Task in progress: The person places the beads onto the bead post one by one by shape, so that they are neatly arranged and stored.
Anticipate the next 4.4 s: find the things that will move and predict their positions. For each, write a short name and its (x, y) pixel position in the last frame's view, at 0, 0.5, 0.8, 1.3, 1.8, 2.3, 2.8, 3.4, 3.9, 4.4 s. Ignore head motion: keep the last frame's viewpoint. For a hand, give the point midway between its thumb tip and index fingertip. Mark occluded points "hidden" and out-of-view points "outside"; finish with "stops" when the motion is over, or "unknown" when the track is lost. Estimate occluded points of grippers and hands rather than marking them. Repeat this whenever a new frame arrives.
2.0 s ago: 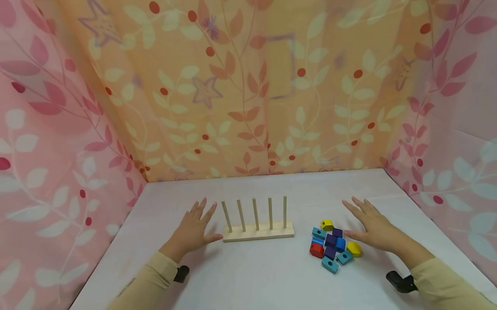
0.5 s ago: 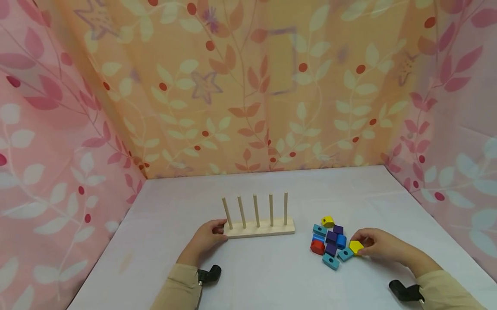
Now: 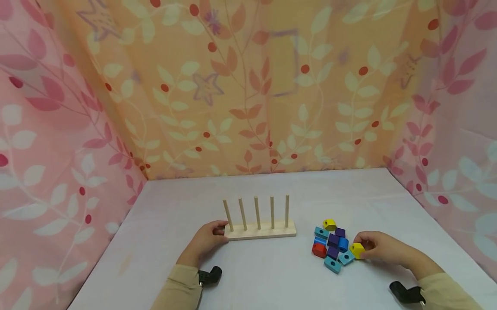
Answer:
yellow pentagon bead: (357, 251) (353, 232) (339, 219) (316, 195) (287, 180) (257, 181) (234, 187) (221, 195) (224, 197) (226, 203)
right hand: (356, 254) (350, 235) (337, 222) (314, 198) (285, 184) (254, 185) (231, 191) (219, 197) (221, 198) (225, 199)

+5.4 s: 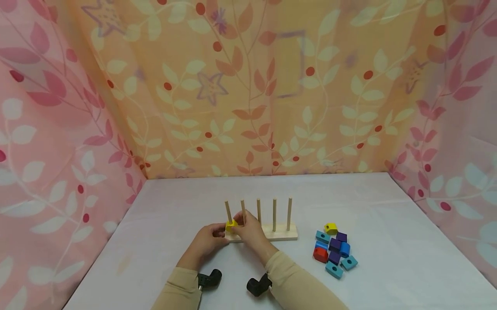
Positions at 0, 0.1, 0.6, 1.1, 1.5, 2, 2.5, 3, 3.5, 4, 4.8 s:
red bead: (321, 255) (321, 255) (321, 255) (321, 255) (321, 255) (321, 255) (321, 255) (321, 255) (321, 255) (319, 254) (307, 218)
right hand: (231, 225) (232, 225) (234, 227) (238, 226) (250, 226) (294, 217) (327, 219) (337, 228) (322, 252) (321, 256) (308, 221)

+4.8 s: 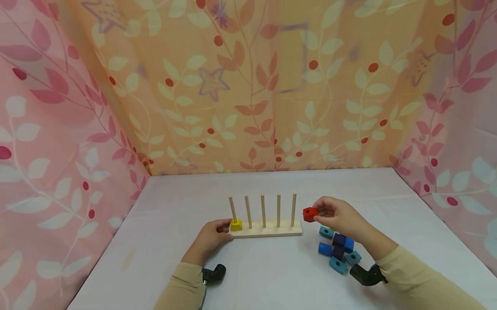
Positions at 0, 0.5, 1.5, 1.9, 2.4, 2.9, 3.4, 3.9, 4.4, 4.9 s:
red bead: (310, 214) (287, 200) (234, 193) (231, 193) (230, 198) (232, 206) (234, 215) stops
right hand: (312, 217) (289, 202) (235, 195) (231, 194) (230, 199) (233, 203) (235, 216) (236, 219) (239, 216) (251, 216)

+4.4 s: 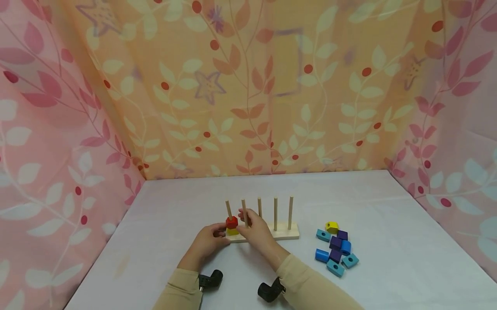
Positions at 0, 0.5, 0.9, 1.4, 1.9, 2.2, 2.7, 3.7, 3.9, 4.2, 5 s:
yellow pentagon bead: (332, 227) (332, 227) (332, 227) (332, 227) (332, 227) (332, 226) (332, 225) (313, 187) (303, 183) (285, 182) (242, 190)
right hand: (236, 220) (249, 220) (276, 215) (317, 200) (333, 214) (330, 224) (331, 229) (313, 187) (303, 184) (285, 183) (241, 192)

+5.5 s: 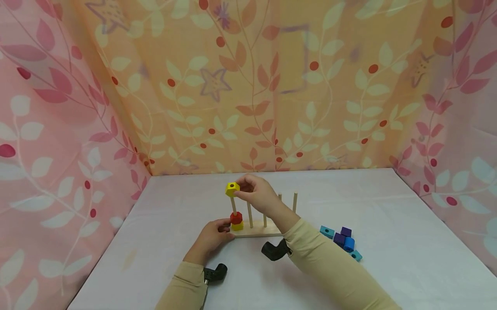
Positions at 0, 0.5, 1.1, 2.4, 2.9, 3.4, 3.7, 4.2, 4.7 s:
yellow pentagon bead: (232, 189) (230, 191) (232, 200) (235, 212) stops
right hand: (232, 191) (230, 193) (233, 199) (238, 210) (251, 213) (276, 219) (300, 222) (334, 230) (338, 239)

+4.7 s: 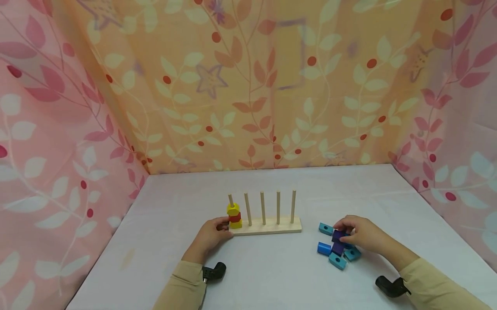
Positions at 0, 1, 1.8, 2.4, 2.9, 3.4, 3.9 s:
purple square bead: (338, 236) (337, 232) (314, 197) (269, 186) (247, 189) stops
right hand: (336, 236) (335, 234) (313, 198) (268, 187) (246, 189) stops

